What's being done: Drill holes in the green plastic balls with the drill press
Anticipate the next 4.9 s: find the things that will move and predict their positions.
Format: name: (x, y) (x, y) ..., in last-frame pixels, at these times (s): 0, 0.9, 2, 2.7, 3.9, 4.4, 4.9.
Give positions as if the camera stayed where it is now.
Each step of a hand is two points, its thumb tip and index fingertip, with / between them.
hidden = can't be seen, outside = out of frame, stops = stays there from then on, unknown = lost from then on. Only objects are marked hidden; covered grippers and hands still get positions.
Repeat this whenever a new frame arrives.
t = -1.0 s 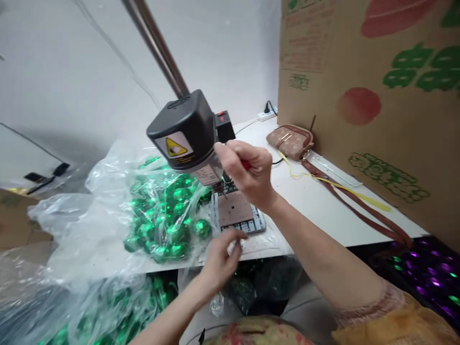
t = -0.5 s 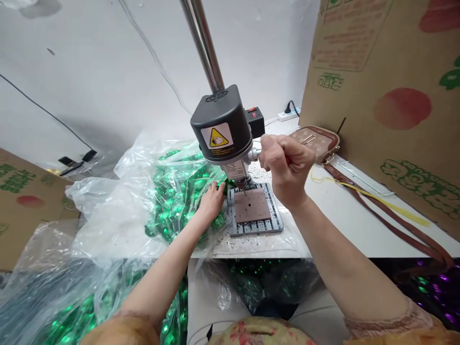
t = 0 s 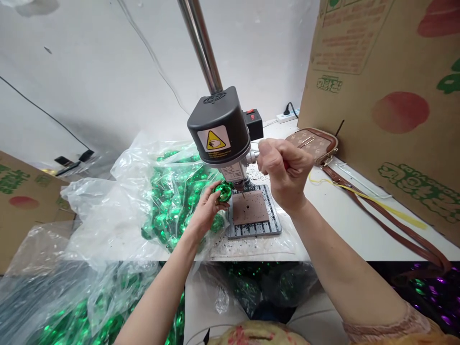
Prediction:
drill press feed lever: (262, 158) (257, 161) (254, 158) (254, 162) (258, 165) (252, 159) (251, 161)
shiny green plastic ball: (224, 193) (241, 199) (247, 202) (248, 203) (247, 203) (236, 208) (244, 231)
left hand: (223, 190)/(221, 182) (246, 201)/(238, 192) (253, 209)/(245, 195) (253, 209)/(245, 195) (253, 209)/(243, 195) (243, 210)/(235, 200) (247, 243)/(257, 244)
right hand: (261, 146)/(271, 174) (259, 134)/(271, 167) (246, 103)/(264, 136) (262, 156)/(276, 186) (263, 176)/(284, 197) (255, 121)/(269, 155) (254, 125)/(271, 159)

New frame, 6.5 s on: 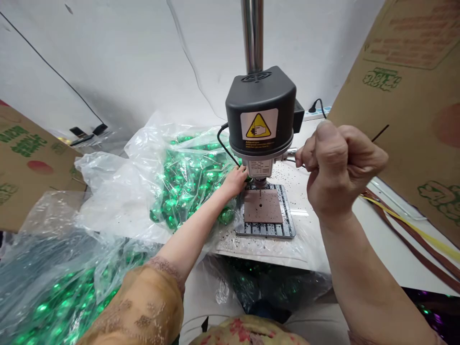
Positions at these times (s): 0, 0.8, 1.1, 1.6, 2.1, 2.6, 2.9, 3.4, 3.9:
shiny green plastic ball: (244, 173) (251, 192) (257, 196) (260, 198) (263, 201) stops
left hand: (250, 179)/(250, 174) (253, 191)/(244, 185) (261, 198)/(250, 188) (265, 204)/(256, 190) (266, 209)/(259, 192) stops
right hand: (319, 127)/(326, 171) (320, 127)/(323, 170) (322, 127)/(323, 172) (321, 91)/(320, 145) (321, 102)/(319, 152) (320, 149)/(321, 188) (317, 160)/(324, 192) (307, 173)/(322, 199) (312, 156)/(321, 191)

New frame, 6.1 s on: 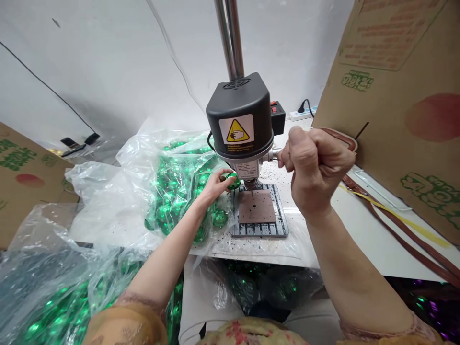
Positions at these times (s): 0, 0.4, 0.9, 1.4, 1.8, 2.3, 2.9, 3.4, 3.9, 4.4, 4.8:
shiny green plastic ball: hidden (242, 191) (251, 197) (255, 201) (255, 201) (255, 202) (255, 201) (254, 201) (265, 283) hidden hidden
right hand: (294, 130)/(297, 172) (295, 130)/(299, 172) (293, 132)/(299, 173) (292, 121)/(299, 164) (294, 136)/(298, 177) (293, 160)/(305, 190) (286, 172)/(301, 199) (290, 138)/(298, 175) (293, 110)/(301, 153) (291, 121)/(300, 158) (291, 124)/(300, 162)

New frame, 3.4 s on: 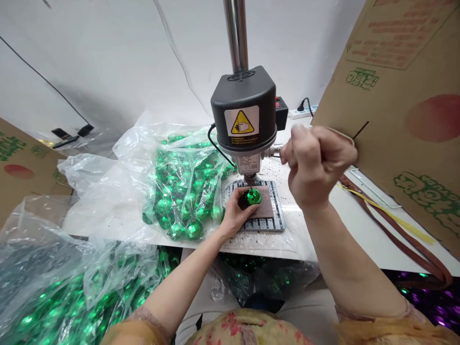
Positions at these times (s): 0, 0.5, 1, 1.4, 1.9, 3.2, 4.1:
shiny green plastic ball: (253, 196) (261, 275) hidden hidden hidden hidden hidden
shiny green plastic ball: hidden hidden hidden (223, 169) (229, 185) (247, 195) (253, 196)
left hand: (258, 204)/(250, 189) (267, 291)/(272, 280) (234, 177)/(241, 174) (226, 179)/(228, 171) (227, 178)/(229, 172) (248, 191)/(246, 185) (259, 202)/(251, 188)
right hand: (294, 131)/(300, 168) (299, 102)/(305, 146) (297, 113)/(303, 152) (297, 117)/(303, 155) (297, 118)/(302, 157) (299, 123)/(304, 162) (295, 104)/(304, 147)

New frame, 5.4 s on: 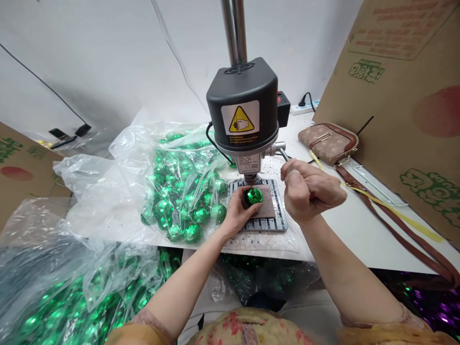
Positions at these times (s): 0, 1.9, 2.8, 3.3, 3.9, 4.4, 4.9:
drill press feed lever: (285, 156) (286, 145) (289, 149) (291, 149) (290, 148) (288, 148) (286, 150)
shiny green plastic ball: hidden hidden (234, 192) (247, 194) (251, 195) stops
left hand: (261, 202)/(252, 188) (238, 163)/(236, 155) (242, 193)/(236, 183) (252, 196)/(248, 185) (256, 201)/(250, 187) (259, 203)/(253, 187) (260, 203)/(252, 188)
right hand: (288, 173)/(309, 198) (303, 118)/(310, 164) (304, 119)/(303, 164) (306, 120)/(306, 165) (299, 107)/(309, 155) (301, 108)/(309, 157) (303, 149)/(310, 183)

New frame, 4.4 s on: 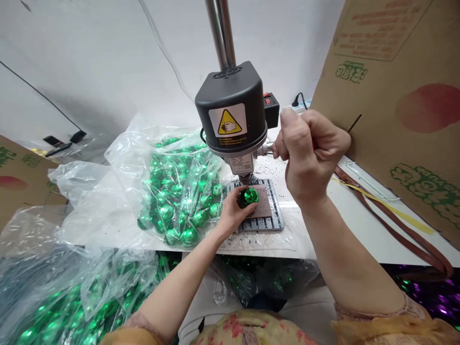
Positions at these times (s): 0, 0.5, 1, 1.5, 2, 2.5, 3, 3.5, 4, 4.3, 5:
shiny green plastic ball: (249, 196) (250, 197) (250, 196) (250, 196) (247, 206) hidden hidden hidden hidden hidden hidden
shiny green plastic ball: hidden hidden hidden hidden hidden hidden (219, 194) (222, 190) (223, 188) (233, 199) (244, 197)
left hand: (256, 203)/(249, 187) (256, 203)/(248, 188) (256, 203)/(247, 190) (255, 203)/(247, 190) (255, 212)/(245, 200) (263, 289)/(269, 274) (217, 200)/(216, 197) (217, 195)/(224, 189) (226, 197)/(231, 184) (226, 193)/(228, 186) (248, 203)/(243, 190)
right hand: (283, 110)/(295, 156) (287, 149)/(299, 181) (283, 159)/(298, 186) (278, 171)/(297, 194) (280, 100)/(294, 144) (282, 99)/(291, 145) (282, 106)/(291, 149) (284, 110)/(292, 152) stops

